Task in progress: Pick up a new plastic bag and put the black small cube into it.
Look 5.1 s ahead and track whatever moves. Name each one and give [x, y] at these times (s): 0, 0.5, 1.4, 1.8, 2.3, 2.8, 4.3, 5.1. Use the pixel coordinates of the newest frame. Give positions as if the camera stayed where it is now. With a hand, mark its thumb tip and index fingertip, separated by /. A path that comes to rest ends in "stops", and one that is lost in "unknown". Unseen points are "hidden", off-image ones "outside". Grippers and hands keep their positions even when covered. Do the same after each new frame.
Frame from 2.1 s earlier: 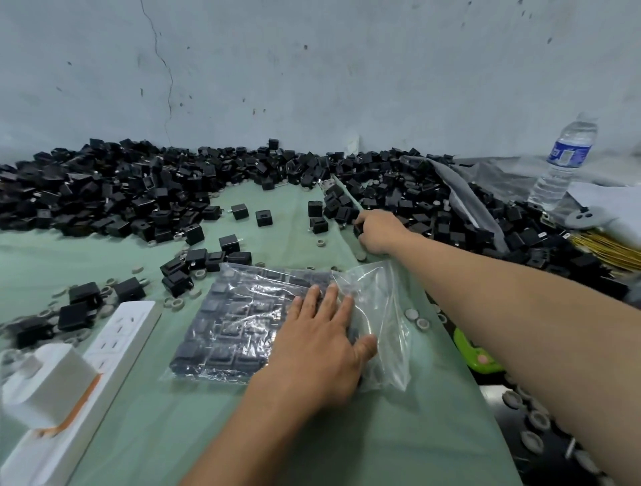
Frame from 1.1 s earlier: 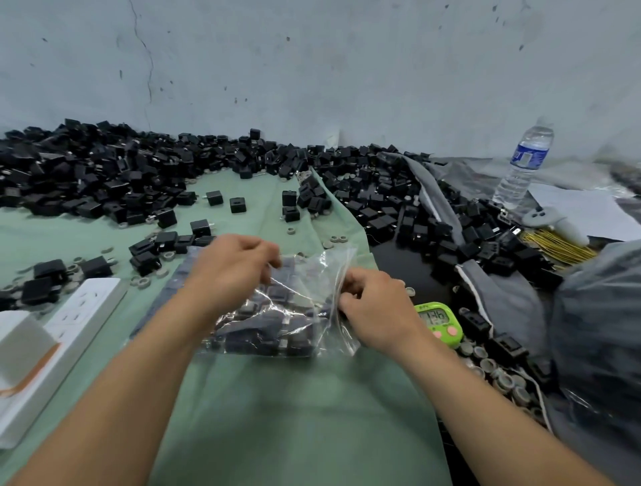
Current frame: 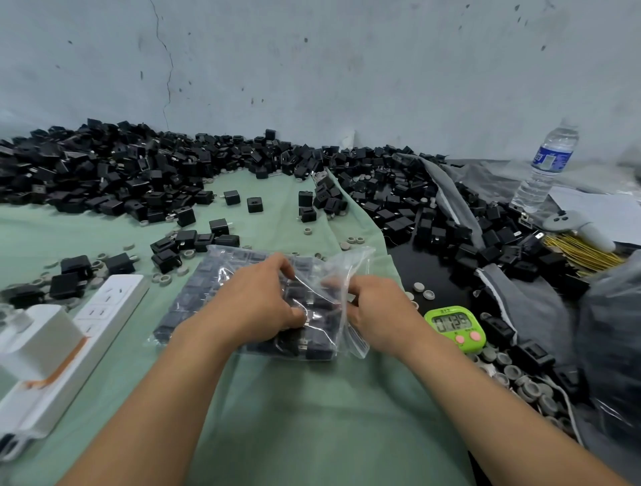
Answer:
clear plastic bag of black cubes: [260, 304] [265, 303] [265, 302] [264, 300] [274, 303] [270, 304] [263, 301] [263, 302]
small black charger cube: [307, 213] [307, 213] [354, 198] [381, 285] hidden hidden hidden hidden
left hand: [308, 315]/[297, 277] [330, 297]/[322, 255] [355, 286]/[337, 276] [362, 286]/[350, 303] [268, 234]/[276, 246] [323, 272]/[320, 245] [351, 270]/[354, 285] [350, 268]/[354, 283]
right hand: [333, 300]/[322, 287] [373, 278]/[357, 287] [352, 216]/[350, 193] [369, 300]/[365, 291] [343, 287]/[326, 275] [406, 241]/[378, 239] [362, 269]/[364, 288] [349, 281]/[348, 293]

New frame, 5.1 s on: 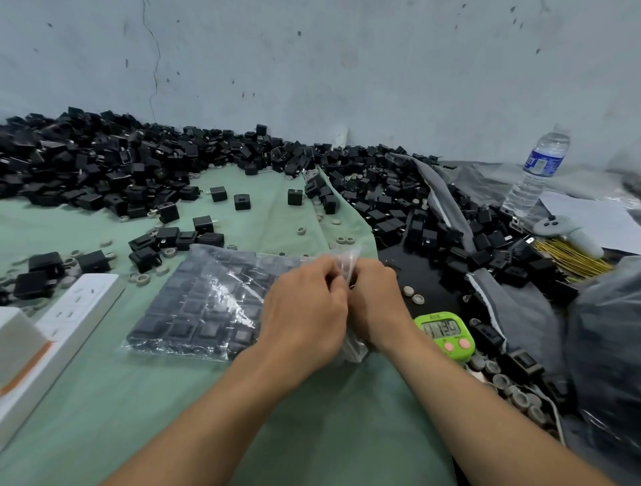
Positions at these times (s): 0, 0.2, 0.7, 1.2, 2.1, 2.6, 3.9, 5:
clear plastic bag of black cubes: [245, 305] [245, 304] [245, 306] [252, 305] [246, 304] [247, 310] [253, 315] [239, 290]
small black charger cube: hidden [389, 272] [389, 272] [386, 273] [350, 324] [349, 339] [321, 365] [302, 334]
left hand: [337, 270]/[341, 287] [312, 257]/[322, 272] [299, 285]/[295, 250] [323, 292]/[318, 252] [333, 330]/[328, 336] [327, 337]/[327, 332] [287, 379]/[288, 349] [295, 351]/[278, 321]
right hand: [336, 284]/[335, 296] [339, 278]/[344, 289] [326, 274]/[310, 273] [401, 269]/[388, 255] [351, 336]/[343, 316] [359, 336]/[346, 343] [346, 364]/[344, 369] [342, 332]/[324, 332]

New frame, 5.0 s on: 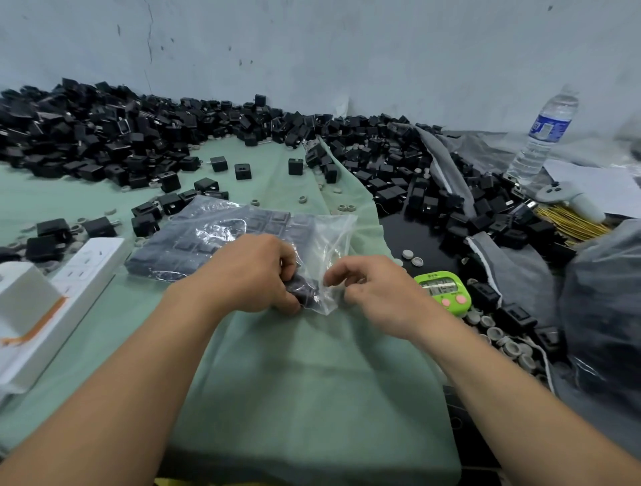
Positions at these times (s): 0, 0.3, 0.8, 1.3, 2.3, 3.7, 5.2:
small black charger cube: [483, 295] [483, 295] [478, 290] [369, 251] [339, 268] hidden hidden
left hand: [298, 308]/[281, 280] [298, 309]/[298, 276] [318, 310]/[309, 282] [320, 275]/[311, 282] [312, 258]/[312, 269] [319, 251]/[321, 257] [281, 251]/[297, 225]
right hand: [343, 290]/[326, 289] [332, 288]/[332, 292] [474, 302]/[462, 278] [347, 260]/[358, 244] [330, 279]/[311, 269] [324, 239]/[328, 250] [345, 269]/[318, 258]

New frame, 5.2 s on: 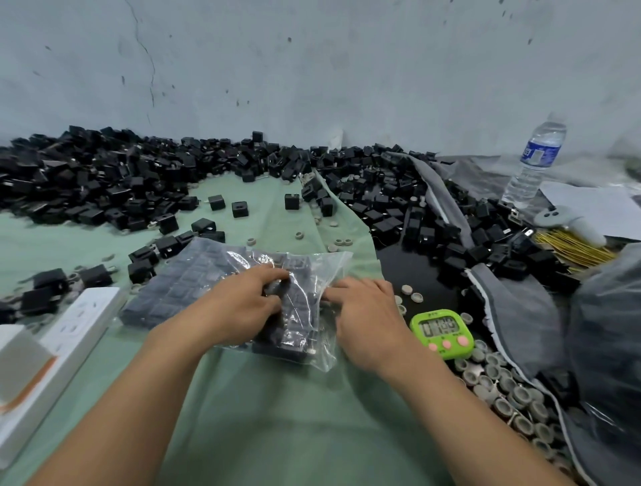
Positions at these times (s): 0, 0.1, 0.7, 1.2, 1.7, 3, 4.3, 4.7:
small black charger cube: [387, 229] [387, 229] [387, 229] [373, 232] hidden [336, 281] [344, 281] [349, 272]
left hand: [276, 294]/[292, 266] [290, 293]/[293, 264] [322, 303]/[310, 263] [324, 304]/[293, 249] [340, 295]/[319, 292] [310, 286]/[307, 295] [301, 290]/[294, 305] [301, 292]/[297, 306]
right hand: [342, 310]/[314, 298] [345, 318]/[314, 302] [400, 236]/[393, 225] [372, 246]/[370, 236] [343, 277]/[345, 278] [322, 284]/[325, 279] [345, 293]/[344, 275] [327, 288]/[370, 279]

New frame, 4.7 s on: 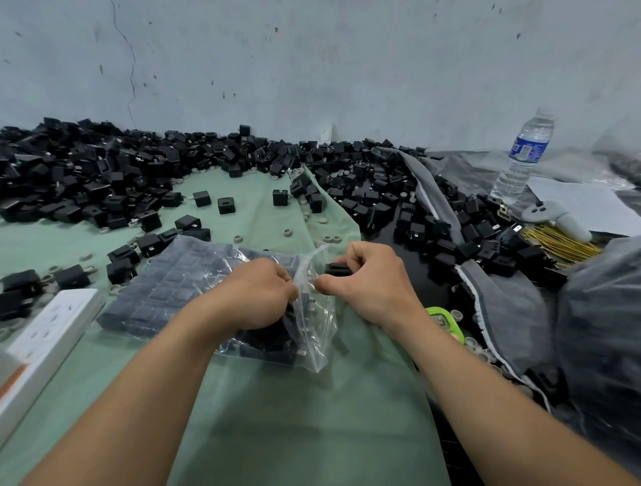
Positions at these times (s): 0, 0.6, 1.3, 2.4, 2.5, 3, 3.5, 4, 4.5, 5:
small black charger cube: [339, 271] [324, 286] hidden hidden hidden hidden hidden hidden hidden hidden
small black charger cube: hidden hidden hidden [400, 241] [358, 250] [332, 274] [330, 271] hidden hidden hidden
left hand: [289, 291]/[285, 305] [294, 288]/[287, 304] [329, 295]/[319, 255] [312, 276]/[313, 289] [309, 272]/[310, 283] [306, 271]/[311, 279] [306, 273]/[309, 284] [279, 284]/[294, 259] [324, 258]/[309, 282] [309, 259]/[312, 276]
right hand: [316, 287]/[360, 278] [317, 290]/[310, 298] [414, 236]/[409, 232] [393, 249]/[395, 235] [349, 257]/[357, 244] [339, 286]/[321, 260] [323, 279]/[320, 281] [324, 264]/[321, 284] [321, 265]/[325, 279] [319, 278]/[300, 262]

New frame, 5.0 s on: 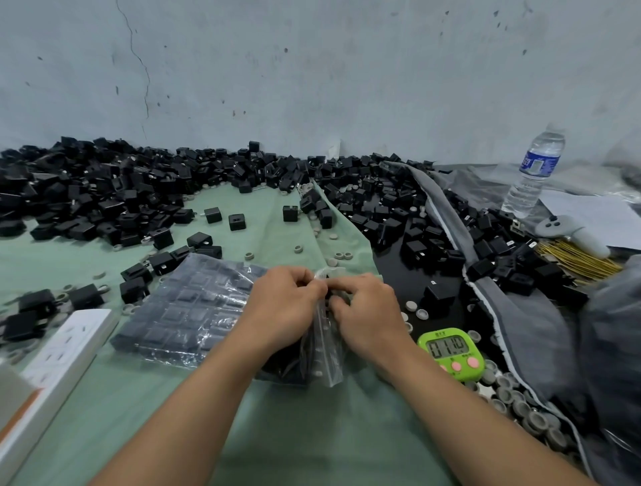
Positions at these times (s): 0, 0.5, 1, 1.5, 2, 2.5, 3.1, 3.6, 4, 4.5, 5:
clear plastic bag of black cubes: [230, 318] [232, 318] [233, 320] [234, 323] [236, 322] [233, 321] [228, 319] [229, 319] [232, 318] [243, 326] [245, 327]
small black charger cube: [439, 297] [439, 297] [439, 297] [439, 297] [421, 298] [404, 299] [336, 298] hidden hidden hidden hidden
left hand: [323, 279]/[326, 297] [333, 287]/[332, 303] [333, 291]/[335, 308] [280, 288]/[301, 269] [304, 301]/[305, 267] [330, 332]/[320, 339] [317, 300]/[302, 329] [331, 303]/[320, 327] [339, 302]/[325, 322] [218, 300]/[256, 280] [228, 290]/[260, 280]
right hand: [333, 297]/[313, 281] [341, 305]/[335, 309] [350, 316]/[334, 318] [348, 307]/[312, 289] [378, 287]/[349, 271] [404, 287]/[394, 280] [338, 315]/[323, 301] [325, 355]/[306, 349] [316, 349]/[301, 335] [372, 293]/[350, 290] [413, 264]/[413, 236]

